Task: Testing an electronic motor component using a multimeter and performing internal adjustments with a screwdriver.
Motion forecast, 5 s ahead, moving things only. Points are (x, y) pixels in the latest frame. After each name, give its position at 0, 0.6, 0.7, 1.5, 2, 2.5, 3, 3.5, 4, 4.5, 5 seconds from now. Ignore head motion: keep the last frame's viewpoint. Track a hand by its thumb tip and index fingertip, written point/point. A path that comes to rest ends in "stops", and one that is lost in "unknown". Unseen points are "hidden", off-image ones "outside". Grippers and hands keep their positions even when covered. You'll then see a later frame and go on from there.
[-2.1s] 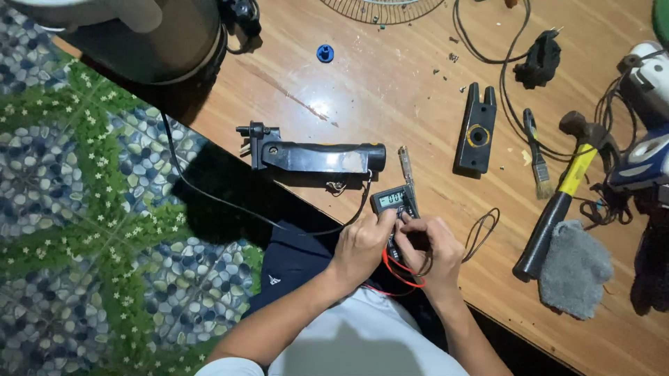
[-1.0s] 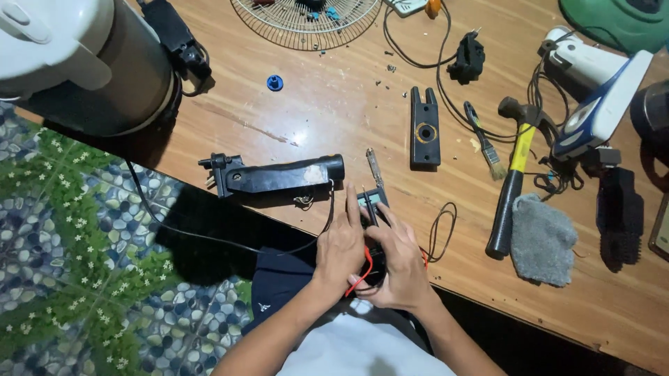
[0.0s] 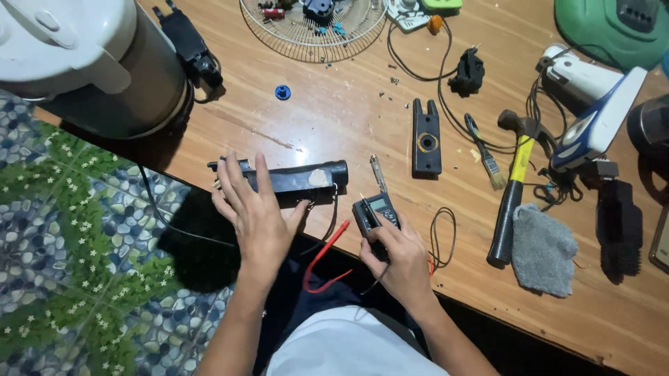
black digital multimeter with test leads: (378, 225) (517, 207) (613, 199) (616, 210) (578, 217) stops
long black plastic housing with cord: (284, 180) (284, 180) (284, 180) (286, 185) (285, 176) (308, 201) (305, 207) (290, 224) (297, 190) (294, 203) (313, 198)
left hand: (303, 208)/(260, 155) (285, 195)/(262, 170) (296, 197)/(264, 167) (287, 155)/(265, 180) (274, 143)/(261, 184) (299, 174)/(287, 208) (294, 201)/(286, 225) (275, 210)/(269, 213) (279, 186)/(297, 172) (267, 179)/(294, 171) (285, 175)/(318, 184)
right hand: (365, 240)/(372, 244) (496, 217)/(515, 208) (584, 202)/(599, 211) (601, 221)/(633, 193) (422, 307)/(409, 290) (345, 222)/(357, 190) (325, 207)/(337, 169) (331, 224)/(332, 195) (306, 236)/(332, 201) (328, 255)/(326, 215) (310, 236)/(308, 216)

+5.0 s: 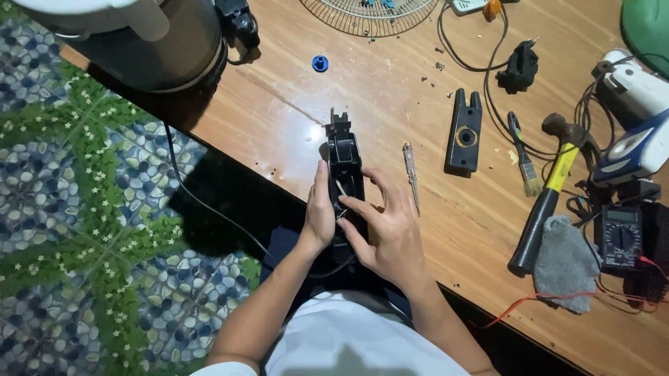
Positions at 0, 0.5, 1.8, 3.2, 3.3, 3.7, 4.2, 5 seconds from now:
long black plastic housing with cord: (346, 180) (344, 183) (342, 176) (327, 185) (326, 186) (324, 183) (321, 183) (332, 184)
black forked cover plate with yellow ring: (464, 136) (464, 136) (358, 193) (341, 201) (338, 203) (336, 201) (333, 202) (356, 198)
left hand: (322, 152)/(352, 166) (324, 156)/(355, 167) (316, 168)/(325, 157) (318, 193)/(306, 176) (307, 186)/(313, 170) (309, 179)/(330, 165) (324, 176)/(330, 183) (299, 165)/(326, 158)
right hand: (340, 219)/(341, 198) (342, 216)/(340, 193) (351, 234)/(370, 208) (343, 242)/(351, 216) (341, 244)/(347, 218) (337, 240)/(369, 204) (332, 247)/(360, 208) (355, 226)/(377, 203)

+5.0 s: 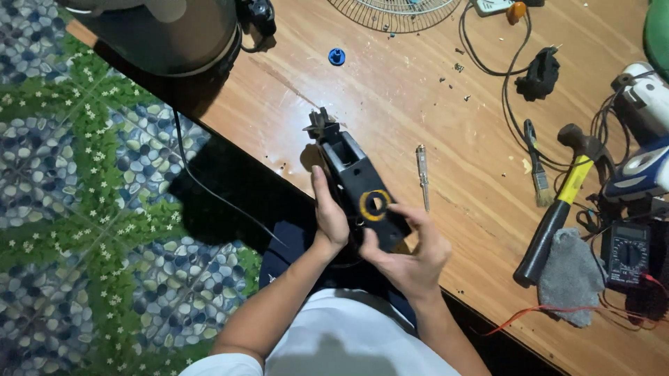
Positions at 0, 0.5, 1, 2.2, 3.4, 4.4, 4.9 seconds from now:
black forked cover plate with yellow ring: (372, 201) (446, 154) (444, 158) (444, 158) (444, 158) (404, 183) (356, 210)
left hand: (313, 161)/(339, 155) (310, 162)/(329, 152) (315, 157)/(338, 148) (315, 150)/(339, 149) (315, 150)/(341, 150) (320, 153)/(338, 147) (315, 172)/(325, 152)
right hand: (368, 228)/(392, 207) (423, 182)/(445, 161) (356, 222)/(348, 200) (360, 219)/(349, 202) (369, 221)/(368, 189) (420, 209)/(428, 185) (349, 238)/(376, 209)

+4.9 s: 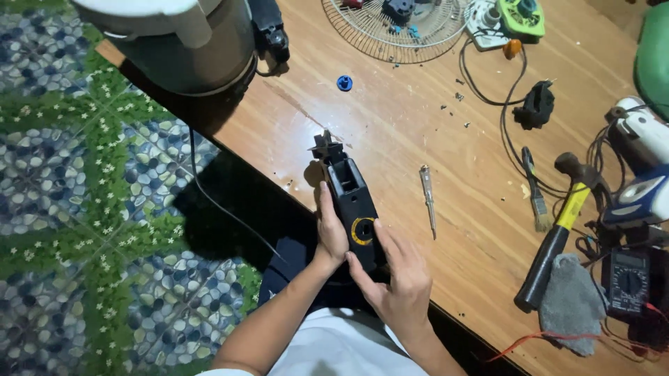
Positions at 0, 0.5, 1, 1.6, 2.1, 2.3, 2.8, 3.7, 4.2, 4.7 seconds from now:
black forked cover plate with yellow ring: (360, 225) (384, 223) (396, 220) (441, 201) (440, 194) stops
left hand: (320, 188)/(330, 170) (317, 186)/(327, 163) (312, 181)/(330, 162) (309, 184)/(328, 166) (308, 185)/(322, 165) (310, 171)/(337, 172) (320, 169)/(339, 167) (317, 167)/(336, 169) (317, 172)/(341, 174) (320, 174)/(345, 176)
right hand: (352, 252)/(378, 224) (373, 252)/(396, 230) (388, 250)/(407, 229) (430, 223)/(453, 205) (426, 214)/(455, 202) (422, 214)/(446, 199) (357, 244)/(342, 215) (362, 237)/(346, 229) (364, 242)/(350, 223) (364, 242)/(350, 220)

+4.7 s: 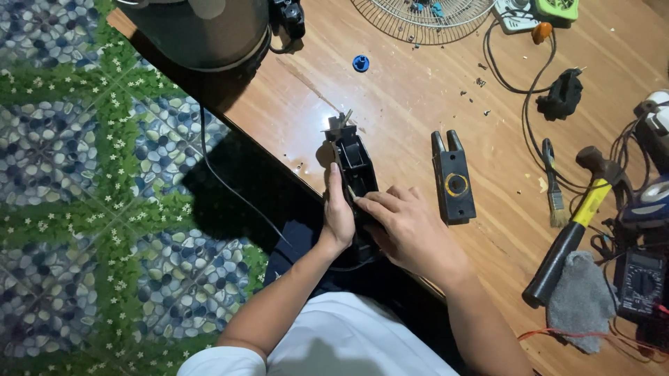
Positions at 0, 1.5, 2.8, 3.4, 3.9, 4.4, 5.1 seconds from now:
long black plastic housing with cord: (359, 189) (357, 187) (356, 188) (348, 189) (355, 186) (345, 188) (352, 184)
black forked cover plate with yellow ring: (455, 183) (454, 180) (366, 205) (360, 206) (365, 201) (355, 202) (358, 194)
left hand: (331, 157)/(356, 162) (330, 155)/(355, 156) (331, 167)/(355, 162) (335, 173)/(341, 157) (362, 176)/(360, 164) (370, 186)/(362, 191) (377, 175)/(365, 167)
right hand: (372, 229)/(359, 206) (437, 201)/(470, 177) (355, 233)/(371, 216) (353, 239)/(374, 216) (355, 235)/(387, 208) (350, 234)/(380, 211) (473, 193)/(489, 175)

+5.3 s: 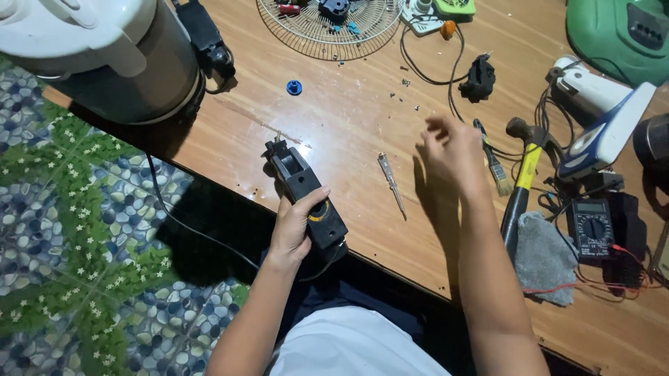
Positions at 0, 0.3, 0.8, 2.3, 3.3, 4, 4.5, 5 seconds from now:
slim clear tester screwdriver: (392, 184) (392, 184) (392, 184) hidden (390, 178) (341, 154) (294, 164) (287, 160)
small metal screw: hidden hidden (327, 149) (290, 177) stops
right hand: (423, 136)/(426, 124) (415, 109)/(418, 104) (333, 153)/(326, 148) (299, 180)/(289, 175) (380, 175)/(385, 149) (345, 146)/(357, 116) (295, 165)/(283, 139) (291, 156)/(277, 137)

